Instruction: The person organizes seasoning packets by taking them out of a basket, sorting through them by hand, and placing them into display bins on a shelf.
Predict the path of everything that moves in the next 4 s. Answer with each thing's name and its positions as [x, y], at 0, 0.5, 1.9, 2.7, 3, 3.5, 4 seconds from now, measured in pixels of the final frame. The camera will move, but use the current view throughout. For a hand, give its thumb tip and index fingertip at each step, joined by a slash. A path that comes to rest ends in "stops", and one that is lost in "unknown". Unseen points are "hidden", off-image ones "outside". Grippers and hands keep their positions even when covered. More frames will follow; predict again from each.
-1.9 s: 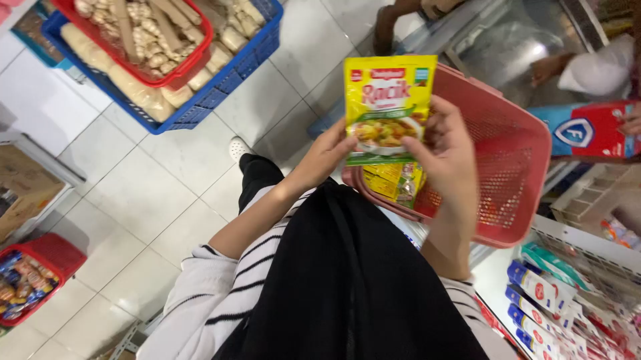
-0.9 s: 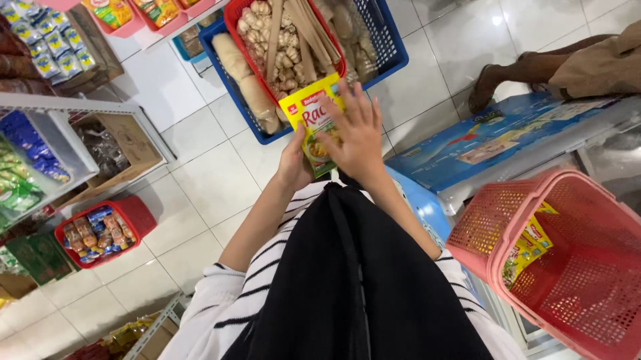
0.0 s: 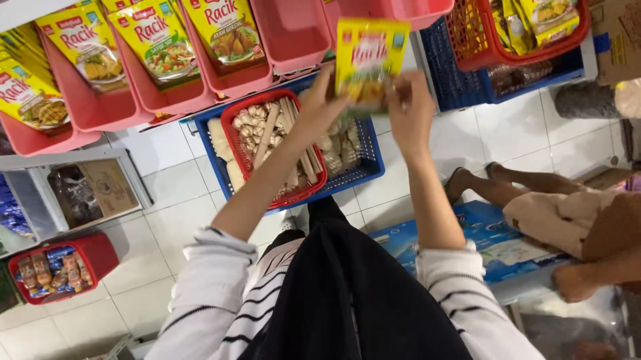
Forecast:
yellow Racik Sayur Asem seasoning packet: [369, 62] outside hidden hidden hidden hidden hidden
left hand: [349, 98]/[335, 62] [351, 26]/outside [296, 271]/[302, 257] outside outside outside outside
right hand: [390, 85]/[395, 81] outside [339, 278]/[341, 265] outside outside outside outside

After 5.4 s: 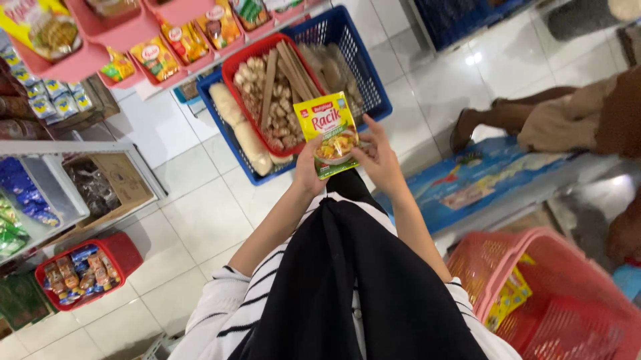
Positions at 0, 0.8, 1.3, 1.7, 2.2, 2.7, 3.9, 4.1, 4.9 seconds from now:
yellow Racik Sayur Asem seasoning packet: [329, 133] outside outside outside outside stops
left hand: [317, 133]/[332, 125] outside outside outside [340, 29]/[333, 4] [354, 132]/[357, 115] [566, 292]/[569, 286] [579, 291]/[592, 284] [532, 255]/[531, 251]
right hand: [358, 148]/[367, 118] outside outside outside outside [414, 138]/[412, 130] [524, 299]/[519, 275] [536, 284]/[533, 283] [608, 246]/[609, 233]

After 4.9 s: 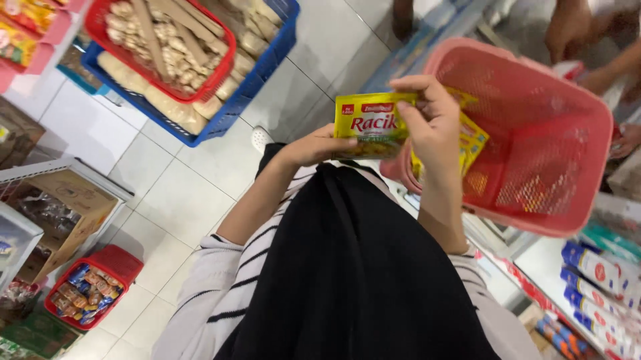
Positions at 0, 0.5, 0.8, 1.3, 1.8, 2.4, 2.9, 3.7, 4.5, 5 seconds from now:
yellow Racik Sayur Asem seasoning packet: [374, 124] [253, 86] [178, 107] [101, 16] outside outside outside outside hidden hidden
left hand: [355, 143]/[369, 138] [251, 105]/[280, 92] [197, 102]/[228, 92] [159, 49]/[171, 31] outside outside outside [166, 60]/[157, 39] [338, 157]/[344, 148] [467, 179]/[471, 177]
right hand: [400, 102]/[398, 83] [222, 127]/[217, 82] [188, 85]/[187, 29] [154, 38]/outside outside outside outside [159, 45]/[143, 22] [376, 170]/[377, 155] [444, 174]/[437, 163]

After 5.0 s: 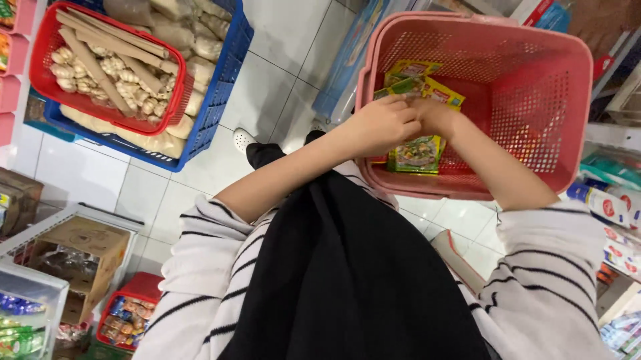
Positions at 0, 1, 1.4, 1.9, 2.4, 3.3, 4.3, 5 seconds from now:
yellow Racik Sayur Asem seasoning packet: hidden [344, 120] [193, 49] [59, 58] [0, 29] outside outside outside
left hand: [406, 135]/[410, 132] [335, 155]/[360, 133] [182, 60]/[220, 52] [87, 69]/[130, 52] [55, 59]/[78, 46] outside outside [39, 52]/[24, 29]
right hand: [399, 132]/[389, 120] [376, 109]/[370, 93] [264, 39]/outside [128, 85]/[116, 37] [108, 45]/[100, 26] outside outside [90, 31]/[58, 16]

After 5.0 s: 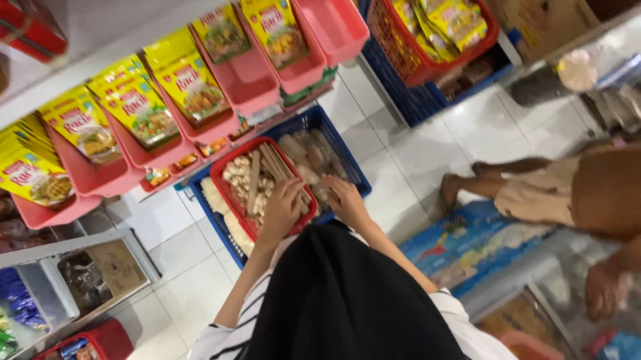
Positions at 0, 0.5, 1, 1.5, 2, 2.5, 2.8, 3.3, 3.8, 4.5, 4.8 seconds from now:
yellow-green Racik Sayur Lodeh seasoning packet: hidden hidden hidden outside outside outside outside [405, 326] [358, 271] [342, 114] [286, 67]
left hand: [299, 194]/[304, 181] [316, 268]/[325, 257] [349, 324]/[366, 318] outside outside outside outside [381, 303]/[390, 310] [332, 279]/[346, 258] [327, 148]/[313, 123] [292, 112]/[282, 99]
right hand: [330, 192]/[322, 180] [346, 274]/[345, 262] outside/[412, 358] outside outside outside outside [422, 330]/[418, 327] [322, 309]/[323, 288] [360, 141]/[364, 135] [298, 76]/[293, 73]

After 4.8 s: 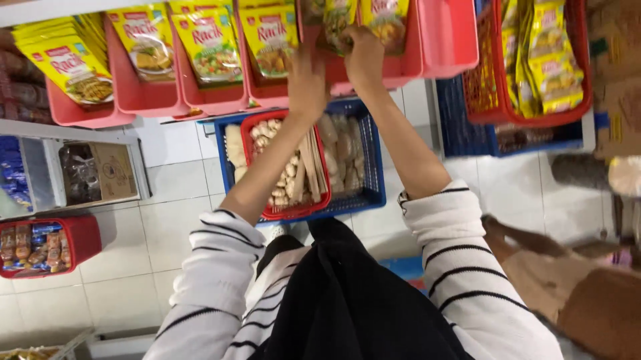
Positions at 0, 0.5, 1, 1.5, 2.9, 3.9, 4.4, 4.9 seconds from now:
yellow-green Racik Sayur Lodeh seasoning packet: [339, 24] [314, 6] outside hidden hidden hidden hidden hidden
yellow-green Racik Sayur Lodeh seasoning packet: hidden hidden hidden hidden outside outside outside [384, 307]
left hand: [325, 79]/[320, 60] [320, 80]/[314, 72] [321, 87]/[317, 63] [344, 216]/[359, 202] outside outside [393, 343]/[405, 342] [376, 299]/[380, 286]
right hand: [348, 42]/[344, 35] [316, 35]/[312, 18] [330, 51]/[324, 26] [362, 270]/[369, 257] outside outside outside [394, 303]/[398, 296]

